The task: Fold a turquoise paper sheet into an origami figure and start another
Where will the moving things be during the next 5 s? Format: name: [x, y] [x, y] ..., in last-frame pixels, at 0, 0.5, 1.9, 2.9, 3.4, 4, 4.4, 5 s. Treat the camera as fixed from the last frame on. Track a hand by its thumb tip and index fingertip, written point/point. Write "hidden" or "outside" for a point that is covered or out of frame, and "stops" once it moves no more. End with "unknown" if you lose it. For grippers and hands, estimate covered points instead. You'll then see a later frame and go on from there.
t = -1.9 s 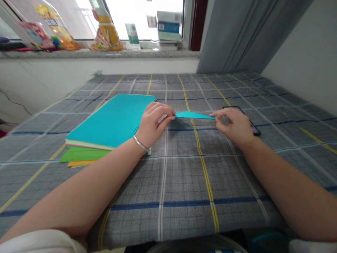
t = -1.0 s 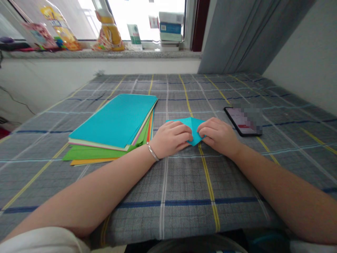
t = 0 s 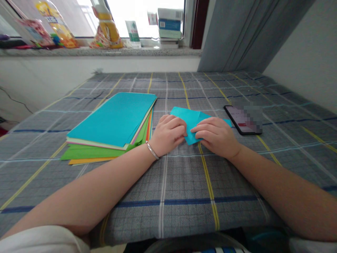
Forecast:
folded turquoise paper sheet: [194, 124] [192, 124] [198, 129] [193, 132] stops
left hand: [187, 133]/[183, 137] [191, 135]/[188, 136] [181, 138]/[174, 142] [175, 142]/[186, 129] [176, 143]/[186, 129] [186, 151]/[182, 148] [187, 145]/[185, 147] [185, 140]/[190, 134]
right hand: [198, 136]/[195, 141] [197, 132]/[192, 133] [207, 126]/[205, 118] [199, 151]/[196, 150] [195, 135]/[205, 139] [197, 143]/[201, 141] [194, 141]/[196, 142] [200, 141]/[206, 138]

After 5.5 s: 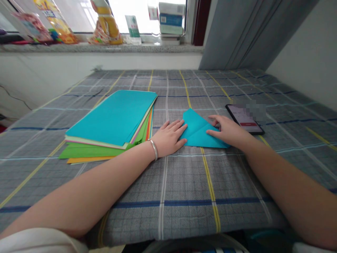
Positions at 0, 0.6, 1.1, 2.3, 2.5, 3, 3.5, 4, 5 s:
folded turquoise paper sheet: [199, 132] [201, 129] [195, 125] [193, 128] stops
left hand: [187, 140]/[187, 126] [183, 133]/[185, 125] [186, 138]/[188, 136] [179, 155]/[192, 153] [177, 153]/[189, 152] [176, 151]/[188, 152] [184, 147]/[189, 143] [184, 149]/[190, 149] [183, 150]/[191, 147]
right hand: [208, 132]/[208, 118] [209, 124]/[209, 120] [207, 129]/[202, 122] [209, 145]/[207, 146] [205, 135]/[206, 136] [196, 129]/[198, 129] [196, 128]/[199, 128] [194, 130]/[196, 129] [193, 130]/[196, 129]

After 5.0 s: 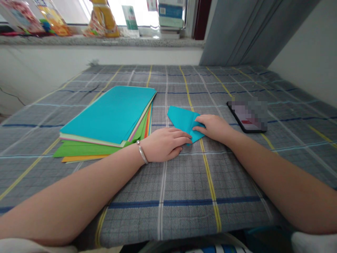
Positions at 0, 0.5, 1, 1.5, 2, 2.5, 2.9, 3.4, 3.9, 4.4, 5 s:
right hand: [194, 128]/[196, 127] [202, 137]/[203, 128] [199, 129]/[200, 130] stops

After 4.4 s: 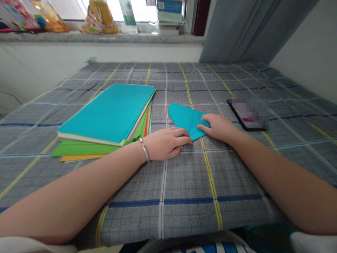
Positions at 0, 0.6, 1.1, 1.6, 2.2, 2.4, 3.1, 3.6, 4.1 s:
left hand: [183, 146]/[192, 145] [181, 146]/[189, 146] [181, 145]/[190, 147] [181, 145]/[191, 146] [183, 145]/[190, 148] [181, 143]/[185, 149] [184, 146]/[190, 147] stops

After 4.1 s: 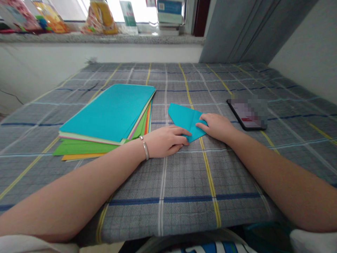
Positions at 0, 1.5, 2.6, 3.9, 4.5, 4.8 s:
left hand: [183, 145]/[188, 147] [193, 139]/[192, 138] [190, 141]/[194, 127] [188, 142]/[194, 126] [194, 140]/[197, 125] [193, 141]/[199, 128]
right hand: [196, 124]/[200, 123] [196, 123]/[200, 125] [194, 138]/[196, 138] [204, 135]/[204, 123] [194, 138]/[196, 122] [207, 133]/[205, 120]

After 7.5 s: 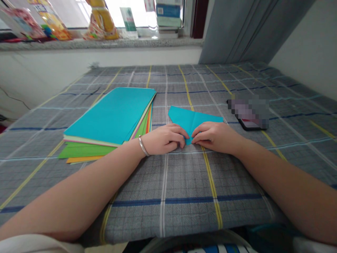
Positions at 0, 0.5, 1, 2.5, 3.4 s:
left hand: [179, 143]/[183, 150] [179, 141]/[184, 150] [180, 142]/[188, 149] [181, 139]/[183, 146] [186, 140]/[186, 134]
right hand: [197, 142]/[193, 145] [197, 142]/[194, 145] [200, 142]/[194, 147] [213, 127]/[210, 129] [214, 124]/[213, 126]

